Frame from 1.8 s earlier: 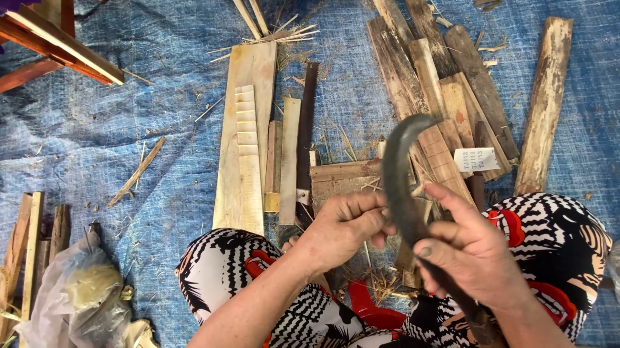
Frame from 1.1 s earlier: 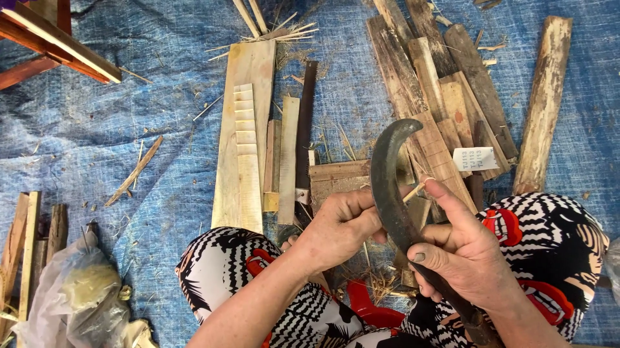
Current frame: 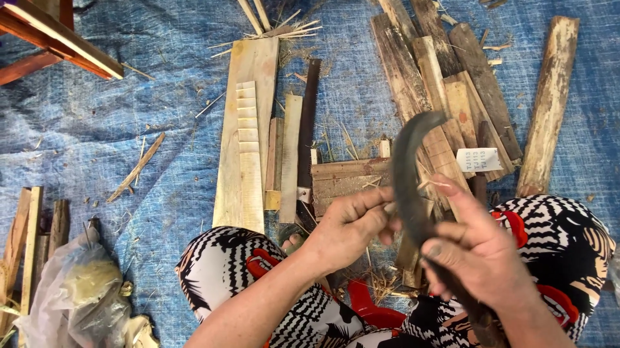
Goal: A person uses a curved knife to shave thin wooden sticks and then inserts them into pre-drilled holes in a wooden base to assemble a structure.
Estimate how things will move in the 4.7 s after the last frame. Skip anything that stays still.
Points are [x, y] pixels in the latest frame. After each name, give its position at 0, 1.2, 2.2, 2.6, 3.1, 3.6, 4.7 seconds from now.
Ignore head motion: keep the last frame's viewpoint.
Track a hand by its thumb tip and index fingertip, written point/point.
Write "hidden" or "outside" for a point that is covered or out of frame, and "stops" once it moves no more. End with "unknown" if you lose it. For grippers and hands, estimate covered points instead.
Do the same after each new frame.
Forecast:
curved knife: [420, 228] [408, 234] [440, 218] [434, 219] [420, 228] [432, 227] [488, 195]
thin wooden stick: [409, 195] [409, 198] [408, 199] [410, 210] [408, 202] [405, 199] [365, 143]
left hand: [386, 213]/[408, 195] [387, 216]/[409, 201] [389, 217]/[406, 190] [392, 221]/[410, 206] [388, 214]/[406, 204] [390, 206]/[409, 187] [357, 154]/[361, 146]
right hand: [427, 243]/[436, 166] [420, 251]/[422, 180] [450, 230]/[443, 181] [437, 225]/[435, 180] [430, 245]/[424, 187] [439, 239]/[436, 172] [497, 202]/[492, 152]

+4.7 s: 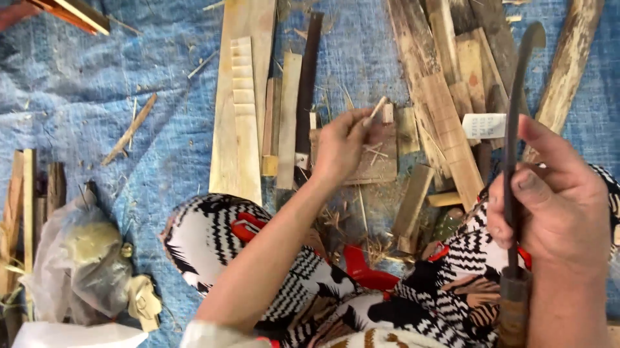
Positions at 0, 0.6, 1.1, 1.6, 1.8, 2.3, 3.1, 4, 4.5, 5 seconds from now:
curved knife: [511, 169] [530, 178] [522, 185] [486, 191] [456, 207] [411, 217] [416, 216] [445, 205] [436, 209] [416, 212]
thin wooden stick: [376, 110] [341, 151] hidden hidden hidden [344, 158] stops
thin wooden stick: [374, 148] [374, 148] [380, 146] [465, 92] hidden [409, 186] [424, 173] [418, 185] [418, 184] [422, 167]
left hand: [366, 122]/[371, 114] [334, 157]/[332, 147] [356, 159]/[357, 154] [393, 113]/[402, 110] [405, 168]/[418, 158] [399, 199]/[413, 187] [394, 207]/[404, 198] [394, 207]/[407, 198] [395, 207]/[409, 196] [392, 202]/[404, 198]
right hand: [521, 177]/[520, 121] [539, 186]/[536, 148] [526, 192]/[524, 154] [491, 201]/[482, 161] [457, 224]/[480, 138] [424, 237]/[446, 154] [430, 238]/[443, 160] [457, 228]/[454, 177] [445, 232]/[448, 173] [427, 232]/[444, 163]

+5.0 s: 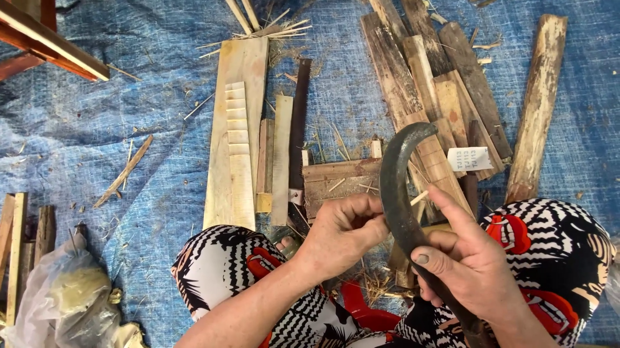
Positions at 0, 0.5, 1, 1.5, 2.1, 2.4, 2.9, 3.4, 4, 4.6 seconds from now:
curved knife: [408, 236] [466, 224] [444, 227] [447, 228] [428, 229] [416, 231] [421, 228] [431, 225] [423, 228] [423, 233]
thin wooden stick: [414, 201] [406, 201] [403, 194] [407, 195] [409, 206] [415, 201] [415, 204] [410, 212] [407, 208] [411, 203]
left hand: [384, 227]/[395, 223] [383, 221]/[396, 209] [407, 213]/[407, 204] [422, 212]/[421, 195] [395, 218]/[401, 213] [393, 221]/[393, 221] [386, 222]/[388, 223] [390, 226]/[393, 224] [387, 223]/[389, 220] [393, 214]/[395, 214]
right hand: [419, 256]/[429, 188] [476, 230]/[467, 182] [462, 238]/[421, 204] [463, 236]/[432, 193] [436, 242]/[435, 177] [426, 252]/[435, 186] [431, 247]/[434, 190] [440, 239]/[434, 190] [432, 245]/[430, 188] [429, 246]/[437, 178]

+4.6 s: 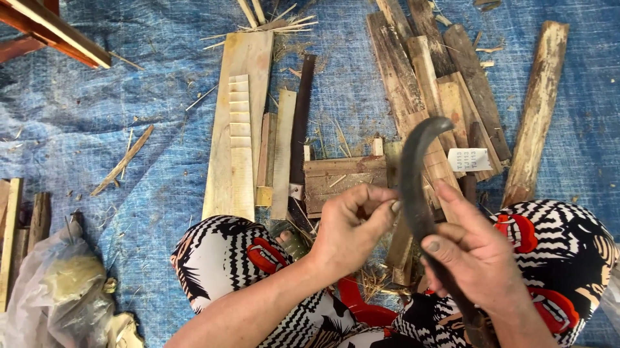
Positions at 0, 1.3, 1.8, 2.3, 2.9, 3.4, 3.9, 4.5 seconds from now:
curved knife: [422, 228] [414, 227] [405, 230] [401, 235] [400, 235] [411, 228] [513, 207] [517, 204]
thin wooden stick: [411, 198] [410, 202] [411, 198] [409, 198] [411, 200] [406, 201] [309, 154] hidden
left hand: [393, 209]/[395, 209] [388, 215]/[398, 213] [387, 213]/[395, 215] [385, 209]/[396, 211] [387, 207]/[405, 203] [387, 207]/[399, 211] [317, 159]/[315, 160] [339, 184]/[332, 174]
right hand: [428, 241]/[438, 174] [421, 240]/[428, 177] [414, 246]/[427, 175] [414, 253]/[426, 180] [412, 254]/[427, 179] [419, 246]/[427, 184] [527, 199]/[504, 210] [527, 198]/[526, 160]

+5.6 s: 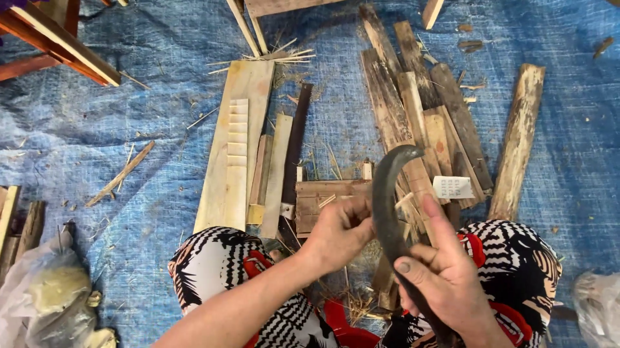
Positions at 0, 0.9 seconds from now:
left hand: [381, 224]/[381, 229] [381, 234]/[368, 247]

